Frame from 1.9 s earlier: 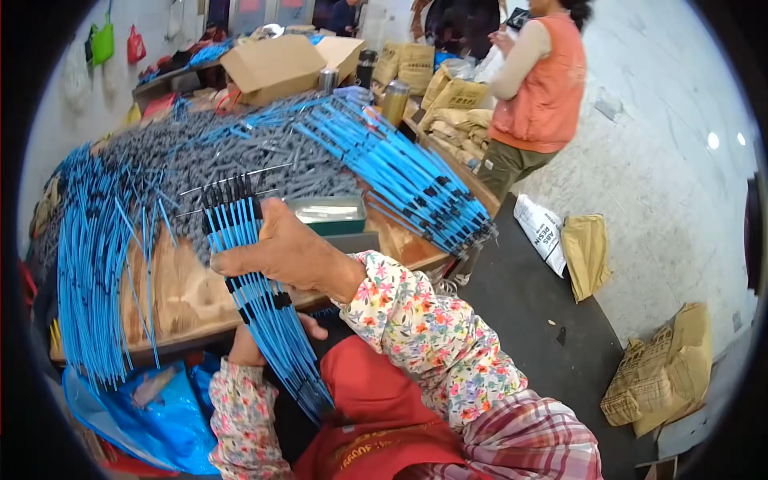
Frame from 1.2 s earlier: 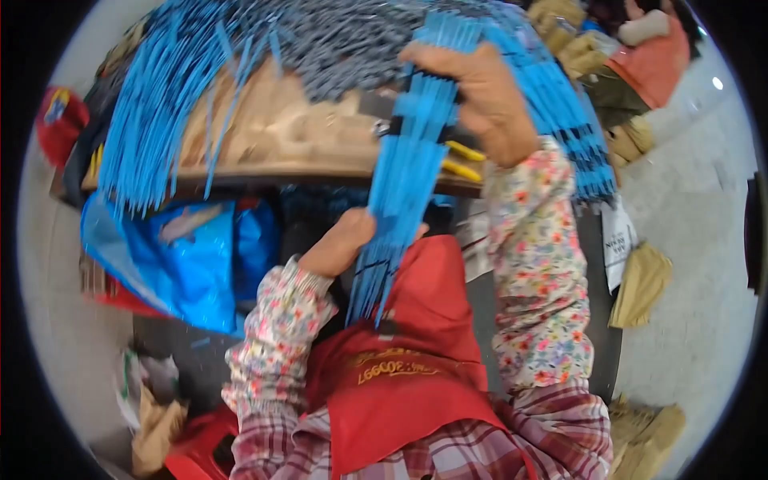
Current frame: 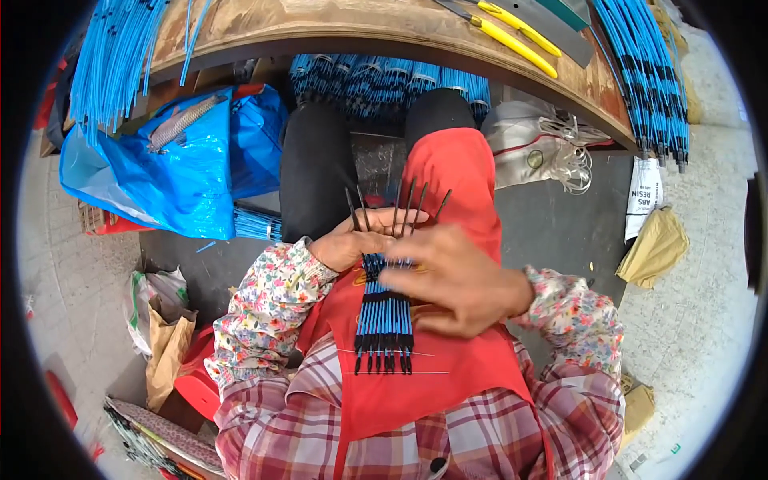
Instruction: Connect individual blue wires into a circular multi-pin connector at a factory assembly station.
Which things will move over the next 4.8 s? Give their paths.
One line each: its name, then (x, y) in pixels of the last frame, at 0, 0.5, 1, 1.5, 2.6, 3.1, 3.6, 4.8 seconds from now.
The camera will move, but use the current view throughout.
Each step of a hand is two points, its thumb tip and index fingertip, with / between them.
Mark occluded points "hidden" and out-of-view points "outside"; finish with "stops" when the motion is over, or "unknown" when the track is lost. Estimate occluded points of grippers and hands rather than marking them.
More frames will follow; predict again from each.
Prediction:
bundle of blue ribs with black tips: (385, 288) (387, 286) (386, 277) (388, 276) (382, 269) (379, 275) (386, 280) (387, 276)
left hand: (396, 241)/(423, 216) (402, 244)/(429, 224) (386, 211)/(404, 209) (396, 220)/(402, 212) (391, 215)/(397, 205) (386, 211)/(395, 199) (393, 220)/(401, 208) (393, 220)/(402, 204)
right hand: (420, 316)/(391, 272) (377, 182)/(356, 172) (372, 183)/(359, 179) (383, 159)/(379, 144) outside (467, 63)/(455, 60) (434, 187)/(412, 176) (436, 187)/(412, 171)

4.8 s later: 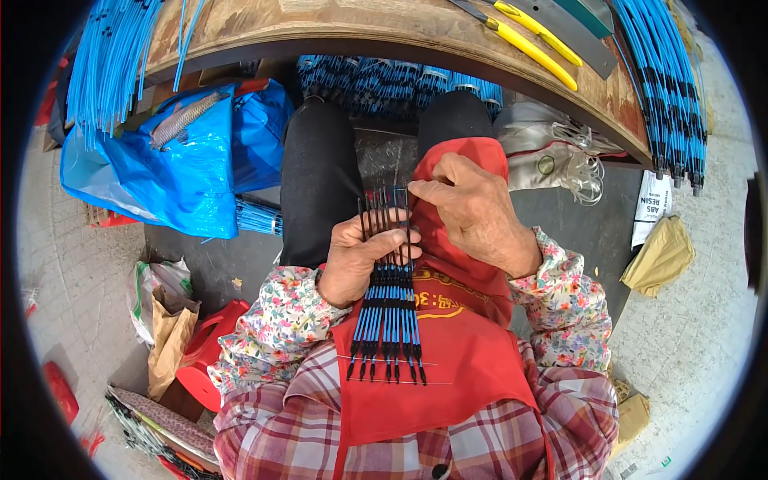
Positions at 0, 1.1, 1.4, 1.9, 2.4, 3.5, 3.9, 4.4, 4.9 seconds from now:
bundle of blue ribs with black tips: (389, 289) (390, 292) (390, 294) (389, 296) (389, 295) (389, 295) (401, 300) (398, 281) (395, 276)
thin metal wire: (406, 190) (390, 191) (388, 189) (380, 193) (366, 204) (355, 200) (385, 203) (366, 192) hidden
left hand: (397, 232)/(407, 215) (398, 236)/(410, 214) (397, 235)/(408, 213) (380, 222)/(404, 213) (371, 226)/(405, 216) (355, 214)/(400, 214) (416, 237)/(428, 245) (403, 246)/(410, 229) (397, 355)/(435, 326)
right hand: (442, 202)/(419, 185) (425, 193)/(399, 187) (418, 192)/(395, 188) (406, 192)/(388, 190) (394, 204)/(370, 190) (394, 203)/(361, 196) (385, 215)/(362, 181) (369, 204)/(375, 195) (374, 231)/(378, 229)

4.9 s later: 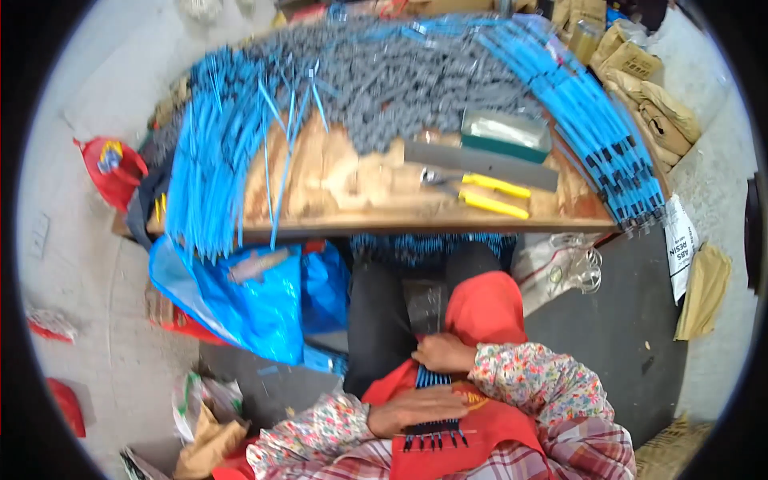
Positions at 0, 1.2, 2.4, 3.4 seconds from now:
bundle of blue ribs with black tips: (434, 386) (435, 287) (435, 282) (428, 278)
left hand: (433, 435)/(464, 413) (453, 264)/(457, 249) (449, 263)/(455, 254) (439, 257)/(444, 248)
right hand: (418, 358)/(422, 357) (447, 248)/(450, 239) (475, 236)/(473, 243) (442, 113)/(445, 110)

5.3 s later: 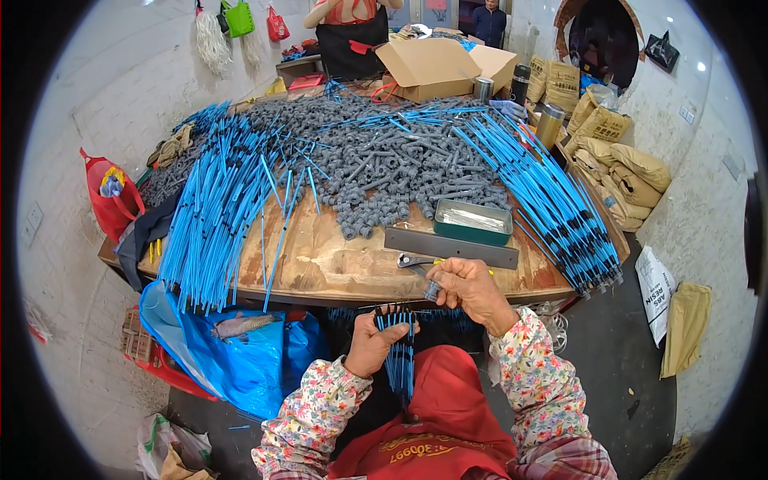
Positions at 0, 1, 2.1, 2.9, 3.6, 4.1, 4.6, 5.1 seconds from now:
gray plastic circular connector: (432, 290) (444, 288) (443, 288) (436, 290) (422, 300) stops
left hand: (407, 324)/(410, 311) (415, 323)/(417, 309) (411, 322)/(416, 313) (406, 320)/(410, 309) (408, 322)/(412, 311) (409, 321)/(412, 309) (410, 323)/(412, 308) (412, 327)/(410, 296)
right hand: (437, 273)/(430, 277) (453, 270)/(446, 274) (450, 271)/(443, 277) (440, 271)/(433, 275) (424, 283)/(418, 287) (421, 288)/(414, 292) (420, 290)/(413, 291) (417, 295)/(410, 292)

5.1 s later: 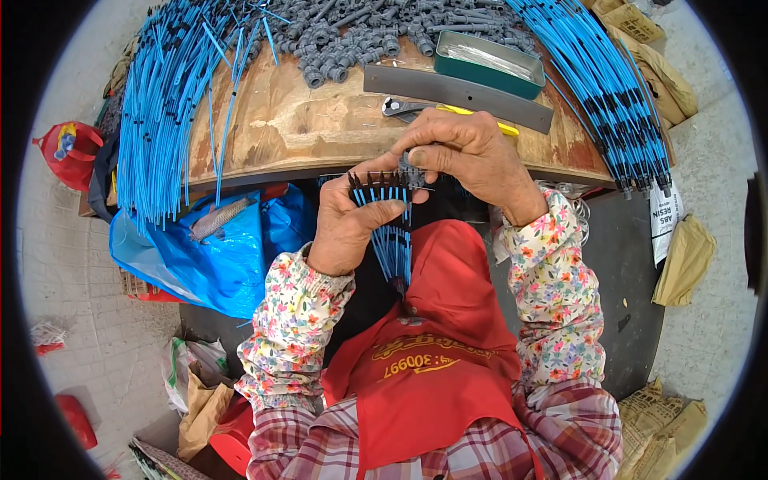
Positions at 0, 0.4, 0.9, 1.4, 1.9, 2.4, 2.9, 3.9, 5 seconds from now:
bundle of blue ribs with black tips: (389, 229) (379, 222) (382, 234) (379, 218) (378, 222) (389, 233) (387, 223) (400, 227) (408, 228)
gray plastic circular connector: (413, 172) (399, 163) (398, 170) (395, 156) (395, 159) (411, 169) (419, 161) (427, 165) (437, 164)
left hand: (404, 204)/(400, 159) (393, 197)/(392, 156) (392, 207)/(392, 165) (387, 196)/(386, 155) (390, 197)/(385, 155) (402, 209)/(397, 164) (410, 202)/(400, 163) (407, 192)/(405, 169) (413, 202)/(407, 176)
right hand: (410, 159)/(400, 154) (440, 154)/(435, 153) (395, 227)/(411, 221) (396, 210)/(410, 211) (395, 214)/(408, 216) (416, 186)/(430, 154) (417, 182)/(424, 155) (425, 183)/(428, 150) (430, 179)/(432, 144)

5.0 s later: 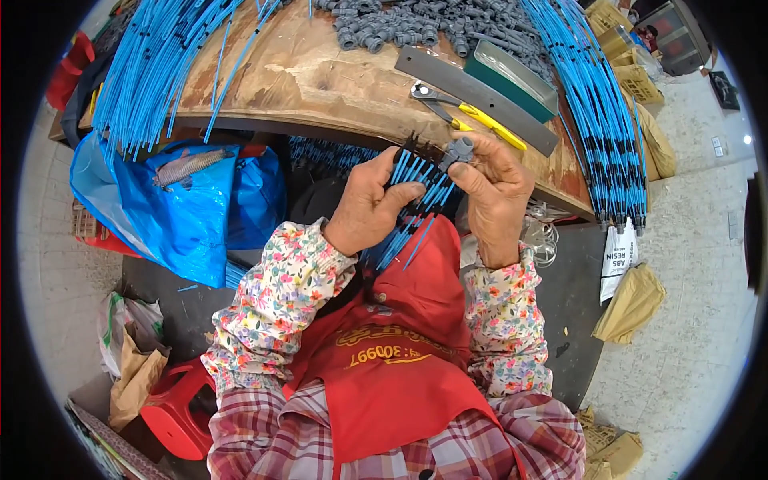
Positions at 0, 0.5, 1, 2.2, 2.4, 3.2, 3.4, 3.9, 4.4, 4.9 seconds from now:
bundle of blue ribs with black tips: (410, 210) (415, 213) (411, 210) (426, 216) (430, 218) (428, 212) (419, 219) (390, 197) (413, 201) (417, 198)
gray plastic circular connector: (457, 155) (458, 158) (453, 154) (471, 175) (477, 179) (468, 177) (458, 189) (420, 135) (450, 152) (451, 152)
left hand: (419, 186)/(419, 160) (426, 186)/(431, 164) (421, 187)/(427, 163) (438, 197)/(448, 178) (445, 200)/(456, 184) (434, 184)/(453, 180) (422, 195)/(445, 194) (402, 163)/(417, 143) (432, 179)/(435, 160) (418, 178)/(413, 158)
right hand: (447, 167)/(457, 135) (453, 175)/(453, 135) (448, 170)/(447, 135) (474, 200)/(462, 156) (484, 206)/(463, 162) (479, 207)/(453, 160) (463, 223)/(440, 169) (421, 162)/(431, 99) (443, 171)/(447, 133) (444, 169)/(451, 134)

